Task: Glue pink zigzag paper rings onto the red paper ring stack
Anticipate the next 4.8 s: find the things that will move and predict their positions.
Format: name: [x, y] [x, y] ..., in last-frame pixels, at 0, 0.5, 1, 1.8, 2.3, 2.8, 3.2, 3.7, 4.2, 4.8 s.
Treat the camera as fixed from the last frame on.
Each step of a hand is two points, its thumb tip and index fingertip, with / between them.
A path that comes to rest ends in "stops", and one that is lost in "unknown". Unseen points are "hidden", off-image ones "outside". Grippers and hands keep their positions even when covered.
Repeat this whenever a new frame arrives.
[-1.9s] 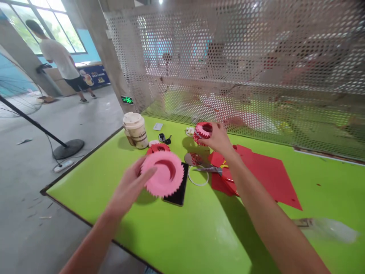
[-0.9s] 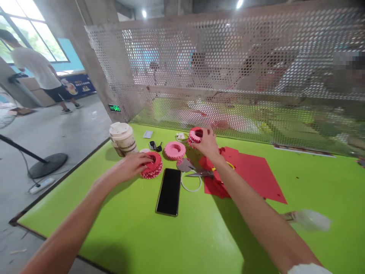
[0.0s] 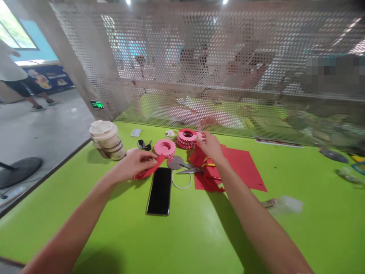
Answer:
red zigzag paper strip: [153, 167] [196, 205] stops
small red paper scrap: hidden [200, 155] [212, 141] [190, 131] hidden hidden hidden hidden hidden hidden
small red paper scrap: hidden hidden hidden hidden hidden [213, 146] [209, 143] [202, 140] [201, 137] [169, 141]
left hand: [162, 164]/[161, 167] [196, 190]/[199, 189] [191, 170]/[192, 167] [202, 196]/[206, 195] [200, 191]/[201, 194] [201, 187]/[201, 192] [201, 187]/[201, 189] [198, 178]/[200, 179] unknown
right hand: [196, 139]/[198, 135] [194, 156]/[195, 151] [218, 142]/[211, 141] [189, 129]/[189, 126] [212, 134]/[215, 131] [210, 150]/[212, 147] [206, 144]/[209, 140] [196, 143]/[198, 139] [196, 140]/[199, 137] [168, 144]/[169, 145]

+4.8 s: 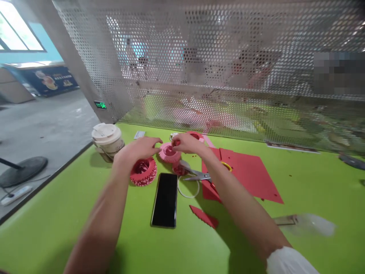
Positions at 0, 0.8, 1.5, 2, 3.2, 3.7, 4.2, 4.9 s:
bunch of red paper pieces: hidden hidden hidden hidden [218, 195] [218, 195] [219, 187] [206, 168]
scissors with yellow and red handles: [208, 177] [208, 177] [208, 177] [208, 177] [208, 177] [216, 175] [216, 169] [227, 175]
small red paper scrap: hidden hidden [217, 153] [222, 142] hidden hidden hidden hidden
left hand: [160, 149]/[161, 143] [171, 156]/[172, 159] [207, 180]/[209, 182] [210, 183]/[212, 186] [182, 149]/[180, 151] [206, 183]/[208, 189] [209, 194]/[215, 188] [206, 169]/[194, 169]
right hand: [173, 148]/[174, 148] [221, 141]/[210, 140] [215, 154]/[217, 150] [222, 136]/[223, 141] [228, 183]/[225, 183] [224, 185]/[222, 187] [225, 172]/[224, 176] [221, 185]/[218, 184]

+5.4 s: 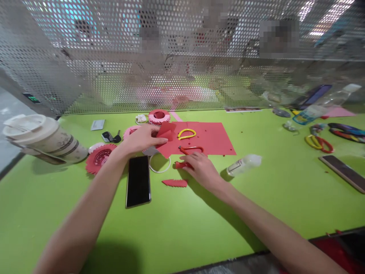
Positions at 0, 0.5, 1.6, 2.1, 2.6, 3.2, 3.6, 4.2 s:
bunch of red paper pieces: [167, 139] [177, 151] [179, 155] [181, 159] [181, 155] [162, 131] [162, 133] [178, 143]
left hand: [170, 141]/[161, 143] [178, 151]/[171, 153] [182, 149]/[178, 144] [187, 150]/[178, 156] [184, 156]/[176, 158] [171, 134]/[166, 133] [167, 134]/[164, 130] [178, 132]/[181, 136]
right hand: [183, 165]/[179, 161] [192, 149]/[186, 150] [181, 162]/[183, 153] [184, 161]/[184, 156] [182, 161]/[188, 151] [178, 159]/[174, 159] [174, 161]/[174, 159] [181, 138]/[179, 138]

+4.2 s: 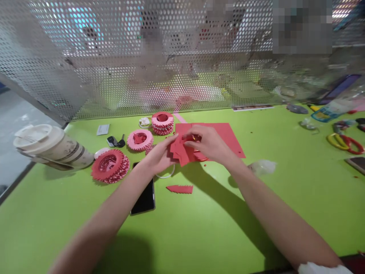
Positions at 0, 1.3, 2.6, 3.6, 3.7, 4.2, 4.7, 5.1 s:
bunch of red paper pieces: [181, 148] [177, 143] [179, 138] [179, 137] [179, 137] [175, 137] [178, 138] [179, 138]
left hand: [182, 136]/[185, 140] [182, 143]/[183, 138] [185, 141]/[179, 132] [182, 137]/[177, 132] [178, 132]/[177, 132] [180, 138]/[174, 128] [176, 131]/[174, 130] [183, 137]/[181, 134]
right hand: [184, 142]/[183, 143] [183, 138]/[177, 131] [187, 138]/[187, 131] [189, 137]/[190, 130] [189, 137]/[191, 131] [181, 143]/[188, 140] [183, 141]/[184, 132] [183, 140]/[185, 133]

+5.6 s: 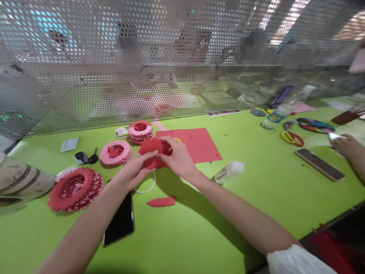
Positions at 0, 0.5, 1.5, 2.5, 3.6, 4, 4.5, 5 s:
bunch of red paper pieces: [153, 151] [150, 159] [156, 162] [153, 159] [163, 163] [167, 168] [151, 155] [151, 155]
clear glue bottle: [229, 172] [229, 172] [229, 172] [236, 139] [191, 117] stops
right hand: [159, 155]/[156, 141] [142, 172]/[147, 142] [184, 147]/[183, 141] [226, 140]/[236, 128] [168, 166]/[171, 157] [172, 166]/[176, 169] [158, 238]/[151, 209] [161, 234]/[158, 206]

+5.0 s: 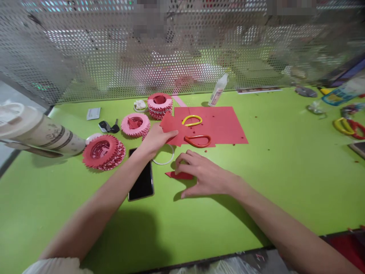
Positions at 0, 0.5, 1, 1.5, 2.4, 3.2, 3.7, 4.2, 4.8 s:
bunch of red paper pieces: [172, 129] [172, 130] [172, 130] [172, 130] [167, 124] [168, 154] [177, 162] [169, 156] [169, 158]
red paper pieces: hidden hidden hidden hidden hidden [201, 143] [192, 162] [196, 159] [238, 127]
left hand: [183, 132]/[179, 128] [183, 133]/[180, 126] [183, 134]/[180, 127] [184, 134]/[180, 128] [181, 127]/[175, 124] [183, 150]/[178, 149] [193, 169]/[188, 159] [182, 154]/[175, 149] [176, 148]/[174, 150]
right hand: [178, 201]/[176, 178] [181, 198]/[181, 178] [182, 198]/[184, 179] [185, 198]/[189, 181] [190, 197]/[194, 182] [199, 144]/[202, 148] [182, 162]/[185, 155] [192, 155]/[192, 146] [228, 130]/[228, 123]

